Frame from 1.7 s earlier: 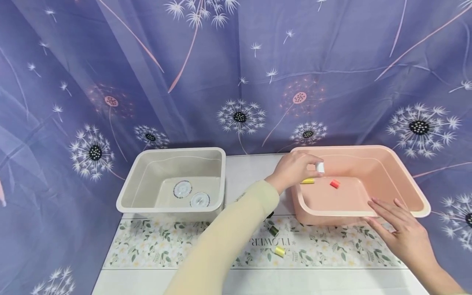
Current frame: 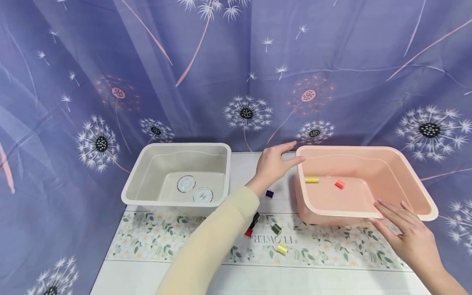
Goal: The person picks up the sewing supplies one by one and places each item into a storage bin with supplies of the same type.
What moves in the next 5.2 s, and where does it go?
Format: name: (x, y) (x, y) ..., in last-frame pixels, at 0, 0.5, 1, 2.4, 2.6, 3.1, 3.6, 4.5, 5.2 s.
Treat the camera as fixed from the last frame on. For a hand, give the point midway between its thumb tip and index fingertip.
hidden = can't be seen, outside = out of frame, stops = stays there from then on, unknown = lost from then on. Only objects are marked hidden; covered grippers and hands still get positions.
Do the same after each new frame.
purple thread spool: (270, 194) (270, 194) (270, 194) (270, 194) (270, 194) (268, 193) (268, 193) (270, 190) (275, 182)
left hand: (303, 149) (285, 157) (276, 172) (273, 190) (274, 191) (274, 192) (274, 191) (275, 188) (281, 180)

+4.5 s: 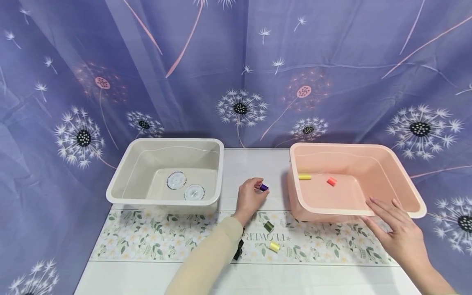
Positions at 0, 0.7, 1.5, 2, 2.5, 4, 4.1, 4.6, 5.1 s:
purple thread spool: (263, 188) (270, 180) (282, 166) (298, 160) (309, 159) (306, 188) stops
left hand: (268, 186) (275, 178) (288, 163) (304, 157) (317, 156) (328, 159) (327, 158) (324, 158) (322, 167)

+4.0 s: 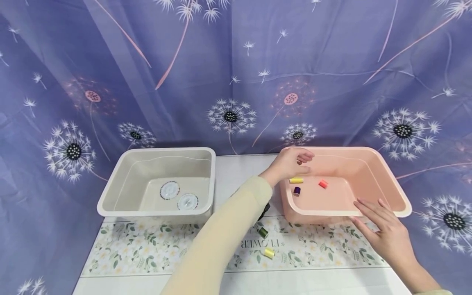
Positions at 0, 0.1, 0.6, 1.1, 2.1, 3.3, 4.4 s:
left hand: (316, 163) (315, 162) (312, 162) (309, 171) (276, 191) (248, 224) (237, 235)

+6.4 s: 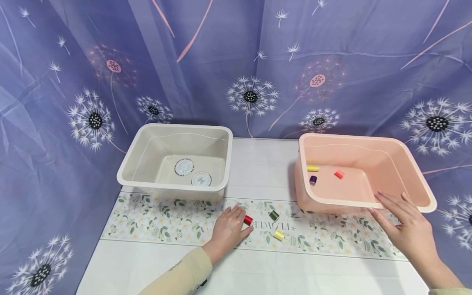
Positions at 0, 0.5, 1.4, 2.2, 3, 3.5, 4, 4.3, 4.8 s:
dark red thread spool: (248, 220) (248, 219) (258, 215) (277, 199) (302, 179) (314, 169) (325, 164) (327, 163) (331, 162)
left hand: (251, 219) (252, 219) (262, 214) (282, 197) (307, 179) (318, 169) (329, 167) (329, 169) (334, 167)

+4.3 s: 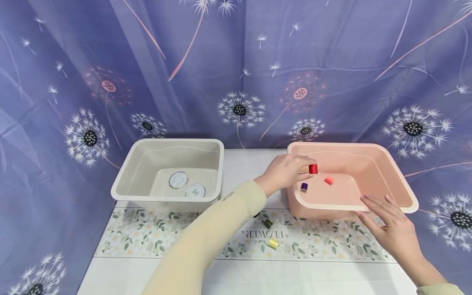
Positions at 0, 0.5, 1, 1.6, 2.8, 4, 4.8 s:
dark red thread spool: (313, 169) (317, 168) (301, 185) hidden hidden hidden hidden
left hand: (315, 174) (320, 172) (321, 165) (320, 160) (285, 184) (267, 209) (268, 219)

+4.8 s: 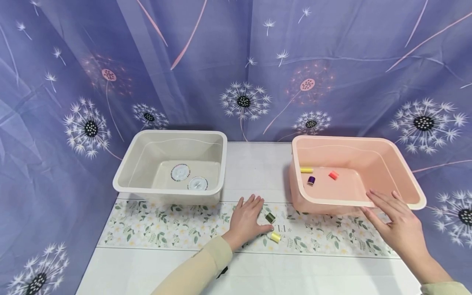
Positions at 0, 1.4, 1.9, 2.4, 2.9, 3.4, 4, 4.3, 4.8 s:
dark green thread spool: (270, 217) (269, 216) (271, 211) (272, 203) (277, 195) (282, 181) (292, 172) (300, 167) (315, 161)
left hand: (271, 213) (274, 216) (274, 209) (276, 202) (280, 194) (287, 180) (296, 172) (304, 167) (319, 162)

